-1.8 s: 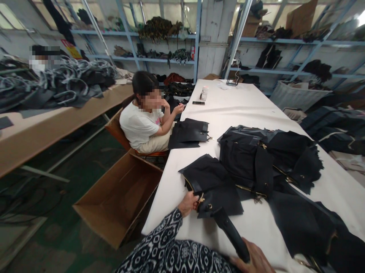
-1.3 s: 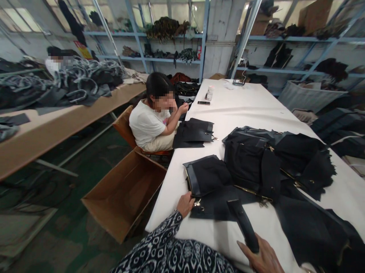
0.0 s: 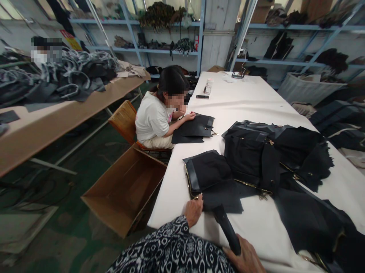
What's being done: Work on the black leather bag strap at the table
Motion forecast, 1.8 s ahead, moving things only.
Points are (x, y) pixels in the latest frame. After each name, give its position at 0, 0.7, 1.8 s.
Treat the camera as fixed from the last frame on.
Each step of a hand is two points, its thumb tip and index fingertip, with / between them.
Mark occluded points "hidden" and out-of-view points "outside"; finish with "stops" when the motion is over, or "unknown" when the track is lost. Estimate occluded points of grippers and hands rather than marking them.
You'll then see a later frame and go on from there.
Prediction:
black handheld trimmer: (228, 229) (214, 218) (213, 214)
right hand: (227, 248)/(230, 246) (216, 233)/(219, 233) (216, 230)/(219, 231)

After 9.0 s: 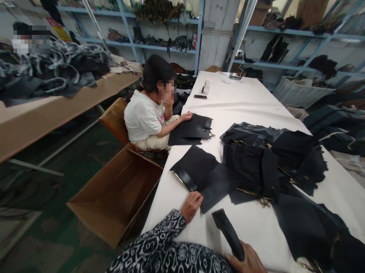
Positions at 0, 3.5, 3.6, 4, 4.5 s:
black bag panel with gold zipper: (204, 177) (216, 201) (218, 204) (224, 211) (227, 212)
black handheld trimmer: (229, 234) hidden (260, 222) (261, 209) (270, 220)
left hand: (201, 202)/(205, 198) (235, 177)/(231, 182) (236, 178)/(232, 184) (239, 187)/(237, 193) (241, 189)/(239, 195)

